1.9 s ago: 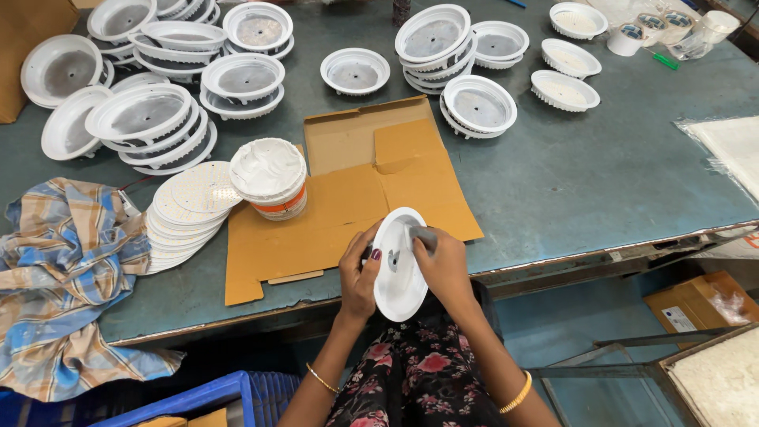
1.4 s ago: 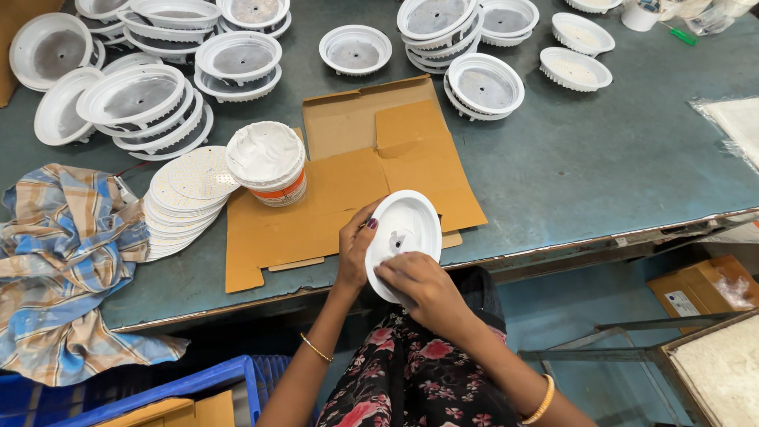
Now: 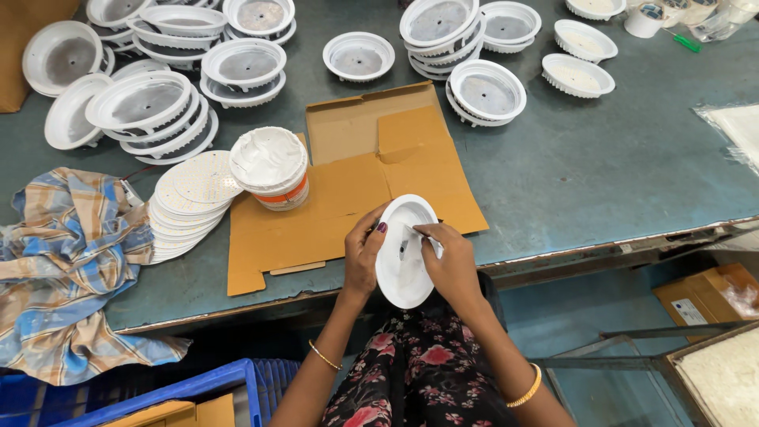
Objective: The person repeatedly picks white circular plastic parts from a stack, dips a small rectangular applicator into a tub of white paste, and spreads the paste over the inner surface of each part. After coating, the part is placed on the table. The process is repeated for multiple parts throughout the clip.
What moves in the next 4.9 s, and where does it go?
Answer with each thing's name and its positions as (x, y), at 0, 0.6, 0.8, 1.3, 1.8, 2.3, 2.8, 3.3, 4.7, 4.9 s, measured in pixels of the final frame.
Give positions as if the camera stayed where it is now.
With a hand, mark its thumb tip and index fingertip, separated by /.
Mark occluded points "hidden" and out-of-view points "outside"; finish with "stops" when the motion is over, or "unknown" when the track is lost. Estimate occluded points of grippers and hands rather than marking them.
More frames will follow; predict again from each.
small metal scraper: (425, 238) (432, 242) (423, 275) (451, 234) (433, 202) (303, 138) (277, 148) (275, 152) (320, 206) (331, 226)
white round plastic housing: (407, 251) (406, 253) (404, 250) (389, 215) (381, 216) stops
flat round LED plate: (208, 178) (208, 178) (208, 178) (208, 178) (208, 178) (203, 193) (123, 243) (124, 269) (316, 223) (323, 227)
left hand: (383, 227)/(392, 207) (382, 230)/(390, 207) (374, 225)/(386, 205) (346, 205)/(353, 198) (241, 192)/(202, 161) (238, 229)/(220, 202) (169, 249)/(167, 229) (86, 294)/(113, 258) (283, 239)/(330, 198) (292, 240)/(342, 198)
right hand: (426, 241)/(417, 227) (433, 242)/(425, 227) (428, 280)/(420, 263) (452, 238)/(448, 228) (437, 208)/(433, 193) (309, 143)/(299, 135) (286, 155)/(266, 134) (284, 156)/(262, 128) (341, 224)/(330, 184) (344, 255)/(326, 217)

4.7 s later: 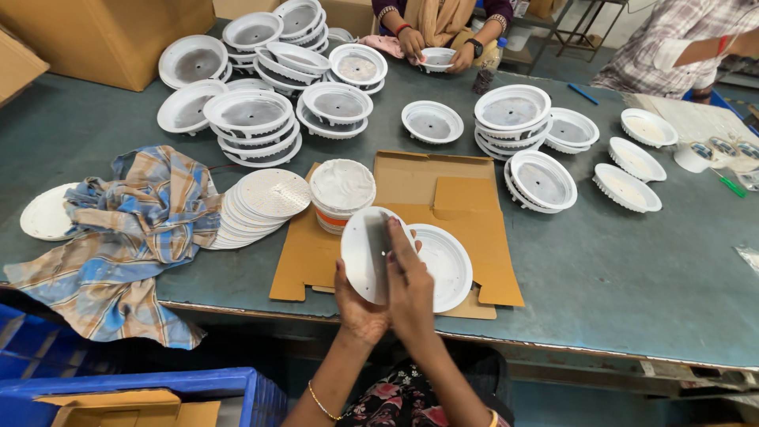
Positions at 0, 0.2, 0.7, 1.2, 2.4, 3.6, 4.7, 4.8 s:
small metal scraper: (379, 241) (385, 262) (449, 272) (451, 284) (432, 306) (457, 331) (445, 311) (437, 339)
flat round LED plate: (375, 255) (384, 260) (401, 280) (424, 289) (417, 305) (431, 288) (426, 295) (421, 293)
left hand: (335, 261)/(383, 237) (347, 264)/(396, 239) (370, 285)/(406, 265) (409, 314)/(421, 267) (383, 272)/(428, 278) (438, 316)/(418, 250) (407, 302)/(420, 267) (400, 296)/(418, 270)
right hand: (393, 262)/(394, 224) (388, 293)/(384, 252) (452, 277)/(448, 265) (441, 286)/(441, 277) (451, 308)/(434, 289) (448, 331)/(445, 325) (435, 308)/(436, 284) (427, 325)/(427, 302)

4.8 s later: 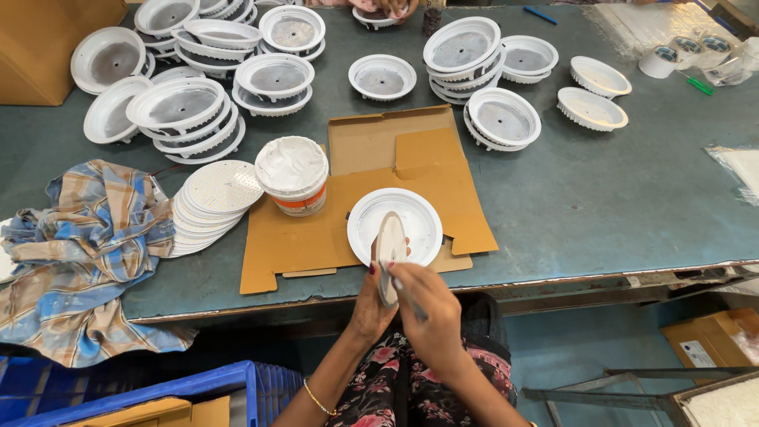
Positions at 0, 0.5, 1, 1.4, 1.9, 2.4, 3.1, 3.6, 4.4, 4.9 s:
small metal scraper: (409, 299) (413, 248) (424, 260) (391, 312) (588, 220) (588, 224) (613, 238) (604, 234) (596, 231) (595, 226)
white round plastic housing: (395, 228) (395, 228) (395, 228) (395, 228) (395, 231) (387, 233) (528, 198) (565, 155) (601, 112) (599, 109)
flat round LED plate: (389, 257) (391, 262) (394, 261) (390, 255) (398, 230) (383, 236) (522, 202) (560, 157) (600, 115) (599, 110)
left hand: (369, 264)/(388, 234) (357, 253)/(396, 241) (363, 249)/(399, 240) (349, 236)/(402, 232) (418, 258)/(406, 211) (359, 245)/(342, 231) (506, 199)/(493, 189) (553, 160)/(535, 146) (605, 133)/(616, 74) (530, 137)/(539, 127)
right hand: (399, 288)/(392, 265) (423, 256)/(407, 234) (425, 268)/(412, 248) (401, 324)/(385, 287) (587, 221)/(588, 209) (587, 226)/(588, 217) (618, 239)/(618, 230) (608, 236)/(608, 227) (602, 232)/(601, 223) (600, 228)/(599, 220)

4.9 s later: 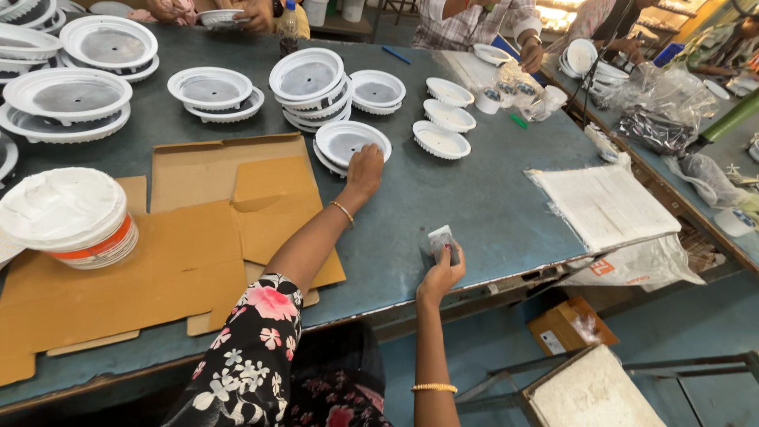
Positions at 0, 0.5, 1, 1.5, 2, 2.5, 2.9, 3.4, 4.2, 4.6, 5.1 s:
small metal scraper: (444, 244) (448, 242) (295, 163) (208, 182) (120, 201) (104, 183) (145, 176) (232, 259) (271, 263) (281, 250) (248, 275)
white round plastic housing: (352, 144) (323, 234) (226, 274) (236, 272) (235, 272) (235, 272) (236, 272) (232, 279) (238, 281) (233, 284) (239, 281)
left hand: (379, 163)/(385, 153) (289, 261)/(296, 245) (161, 283)/(165, 260) (189, 272)/(188, 261) (187, 272)/(185, 263) (187, 271)/(185, 263) (187, 263)/(179, 276) (182, 266)/(181, 284) (203, 258)/(199, 284) (215, 263)/(211, 276) (218, 255)/(211, 270)
right hand: (448, 246)/(447, 238) (452, 240)/(455, 234) (302, 167)/(302, 156) (135, 188)/(134, 194) (138, 201)/(136, 195) (115, 200)/(78, 169) (142, 181)/(143, 164) (239, 271)/(226, 246) (275, 259)/(278, 250) (274, 251)/(277, 240) (244, 278)/(233, 256)

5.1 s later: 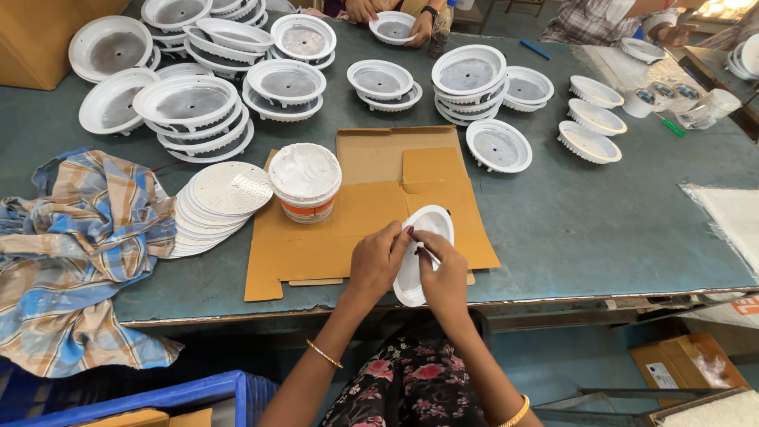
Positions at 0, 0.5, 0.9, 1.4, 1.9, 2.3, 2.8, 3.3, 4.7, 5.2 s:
small metal scraper: (427, 250) (425, 281) (447, 263) (430, 297) (439, 280) (447, 258) (442, 275) (426, 254) (420, 299) (417, 265)
white round plastic housing: (422, 254) (425, 251) (428, 254) (433, 256) (425, 265) (422, 267) stops
left hand: (408, 230)/(396, 242) (411, 219)/(399, 235) (418, 220)/(405, 238) (424, 246)/(413, 262) (412, 247)/(403, 262) (406, 249)/(396, 268) (404, 254)/(396, 272) (398, 255)/(389, 266) (401, 244)/(391, 261) (398, 246)/(389, 264)
right hand: (422, 252)/(416, 232) (444, 297)/(421, 290) (450, 268)/(443, 252) (427, 299)/(424, 292) (439, 282)/(432, 265) (448, 264)/(446, 250) (439, 278)/(439, 275) (420, 262)/(419, 244) (419, 304)/(419, 287) (422, 281)/(414, 257)

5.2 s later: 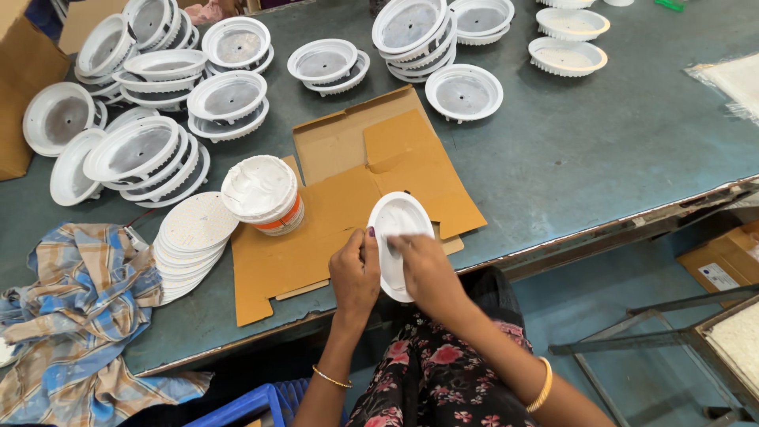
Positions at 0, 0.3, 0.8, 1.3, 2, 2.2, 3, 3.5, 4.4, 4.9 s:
small metal scraper: (396, 244) (417, 269) (410, 288) (422, 278) (418, 257) (423, 217) (434, 234) (442, 210) (284, 175) (272, 153)
flat round LED plate: (198, 222) (198, 222) (198, 222) (198, 222) (198, 222) (198, 222) (198, 222) (206, 221) (206, 310) (207, 306)
left hand: (371, 231)/(369, 250) (371, 232)/(367, 256) (372, 235)/(369, 260) (374, 240)/(370, 264) (376, 240)/(370, 262) (384, 238)/(378, 258) (298, 238)/(292, 233) (235, 238)/(227, 226) (187, 333)/(191, 316) (152, 353)/(186, 303)
right hand: (406, 259)/(390, 237) (419, 274)/(405, 261) (414, 290)/(403, 275) (421, 284)/(413, 269) (416, 255)/(412, 241) (417, 219)/(416, 210) (431, 235)/(426, 222) (432, 211)/(429, 195) (288, 176)/(282, 175) (277, 157)/(262, 149)

